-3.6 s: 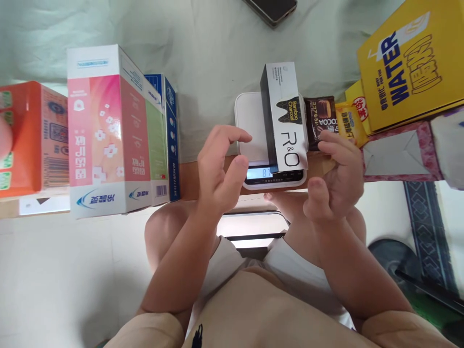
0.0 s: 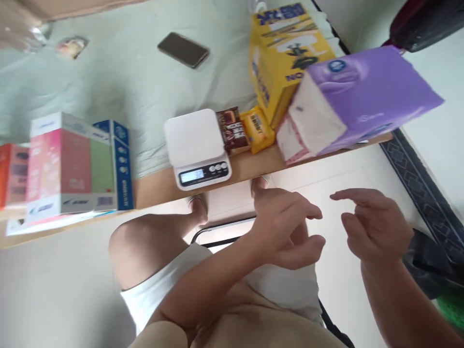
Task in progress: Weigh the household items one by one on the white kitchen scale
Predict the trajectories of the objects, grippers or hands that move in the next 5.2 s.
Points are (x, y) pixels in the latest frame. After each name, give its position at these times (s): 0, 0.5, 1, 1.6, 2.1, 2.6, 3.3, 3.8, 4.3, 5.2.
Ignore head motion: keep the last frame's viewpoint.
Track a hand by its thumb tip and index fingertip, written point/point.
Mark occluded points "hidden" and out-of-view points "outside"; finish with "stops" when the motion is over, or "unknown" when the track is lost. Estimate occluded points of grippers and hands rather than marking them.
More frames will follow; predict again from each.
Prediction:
pink toothpaste box: (54, 166) (54, 166) (54, 176) (179, 135) (179, 137) (179, 137) (180, 135) (170, 128) outside (383, 88)
left hand: (329, 234)/(320, 219) outside unknown
right hand: (333, 211)/(339, 199) (102, 224)/(72, 211) (28, 234)/(39, 209) (195, 161)/(193, 149) (212, 149)/(205, 137) (213, 149)/(206, 138) (181, 170)/(192, 138) (202, 186)/(222, 152) (453, 179)/outside (403, 118)/(382, 96)

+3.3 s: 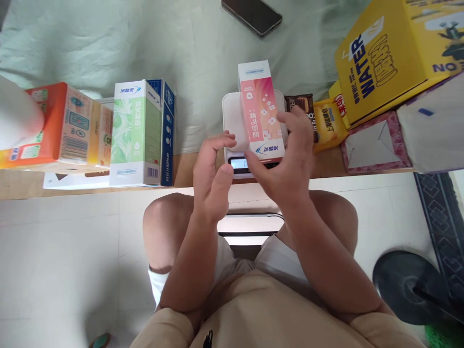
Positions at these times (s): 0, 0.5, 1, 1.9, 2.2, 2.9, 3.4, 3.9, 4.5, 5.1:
pink toothpaste box: (261, 110) hidden outside outside outside hidden hidden hidden hidden hidden
green toothpaste box: (134, 133) (134, 133) (134, 133) (134, 133) (134, 133) (134, 133) (134, 133) (139, 120) (237, 107) (256, 96)
left hand: (223, 168)/(237, 144) (393, 316)/(404, 211) outside outside outside outside (196, 183)/(208, 154) (131, 170)/(136, 140) (227, 151)/(234, 114) (246, 152)/(259, 109)
right hand: (249, 152)/(274, 117) (337, 181)/(385, 142) outside outside outside outside (219, 207)/(195, 185) (145, 179)/(136, 153) (246, 146)/(240, 123) (249, 143)/(251, 119)

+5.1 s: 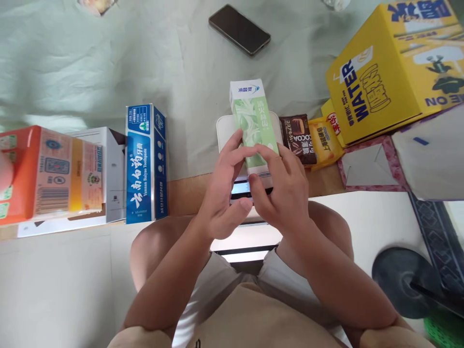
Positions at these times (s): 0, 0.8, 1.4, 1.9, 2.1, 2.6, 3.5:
green toothpaste box: (254, 126) (252, 138) (252, 138) (252, 138) (250, 138) (253, 137) hidden
left hand: (253, 200)/(262, 149) (218, 208)/(229, 159) (227, 211)/(233, 159) (233, 203)/(238, 158) (231, 204)/(234, 158) (240, 206)/(244, 163) unknown
right hand: (251, 174)/(251, 148) (286, 177)/(276, 145) (289, 174)/(279, 144) (278, 179)/(272, 148) (256, 184)/(261, 157) (239, 186)/(256, 157) unknown

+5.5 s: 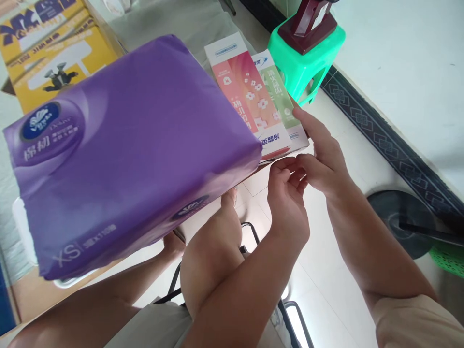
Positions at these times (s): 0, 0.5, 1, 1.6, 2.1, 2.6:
green toothpaste box: (281, 100) (254, 68) hidden hidden hidden hidden
blue toothpaste box: (4, 304) (4, 304) (4, 304) outside outside outside
left hand: (286, 170)/(295, 164) (392, 236)/(385, 265) unknown

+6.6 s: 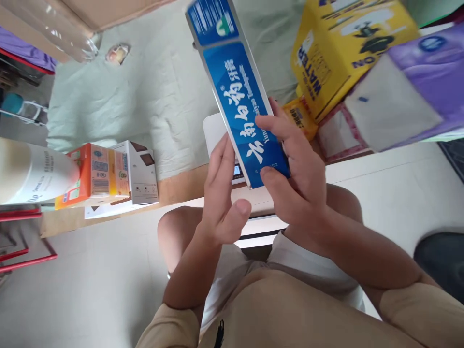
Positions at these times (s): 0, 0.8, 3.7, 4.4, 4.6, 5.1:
blue toothpaste box: (239, 95) outside hidden outside stops
white Dove jar: (35, 174) hidden (10, 181) (220, 132) (221, 129) (218, 126)
left hand: (250, 209)/(255, 131) outside unknown
right hand: (269, 166)/(253, 120) outside (45, 229)/outside (215, 156)/(233, 112) (216, 157)/(236, 109) (244, 148)/(246, 114)

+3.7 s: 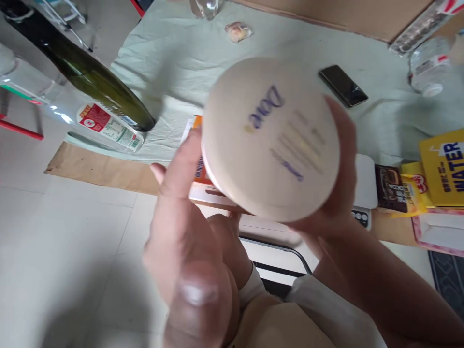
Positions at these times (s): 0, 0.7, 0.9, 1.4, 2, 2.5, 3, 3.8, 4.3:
white Dove jar: (270, 138) (374, 171) (377, 170) (382, 169) (382, 169) (388, 170) (390, 154) (409, 130) outside
right hand: (253, 213)/(313, 99) (346, 189)/(384, 160) (348, 191)/(389, 159) (402, 203)/(430, 177) (407, 201)/(424, 180) (408, 204)/(438, 186) (441, 216)/outside outside (336, 217)/(339, 207)

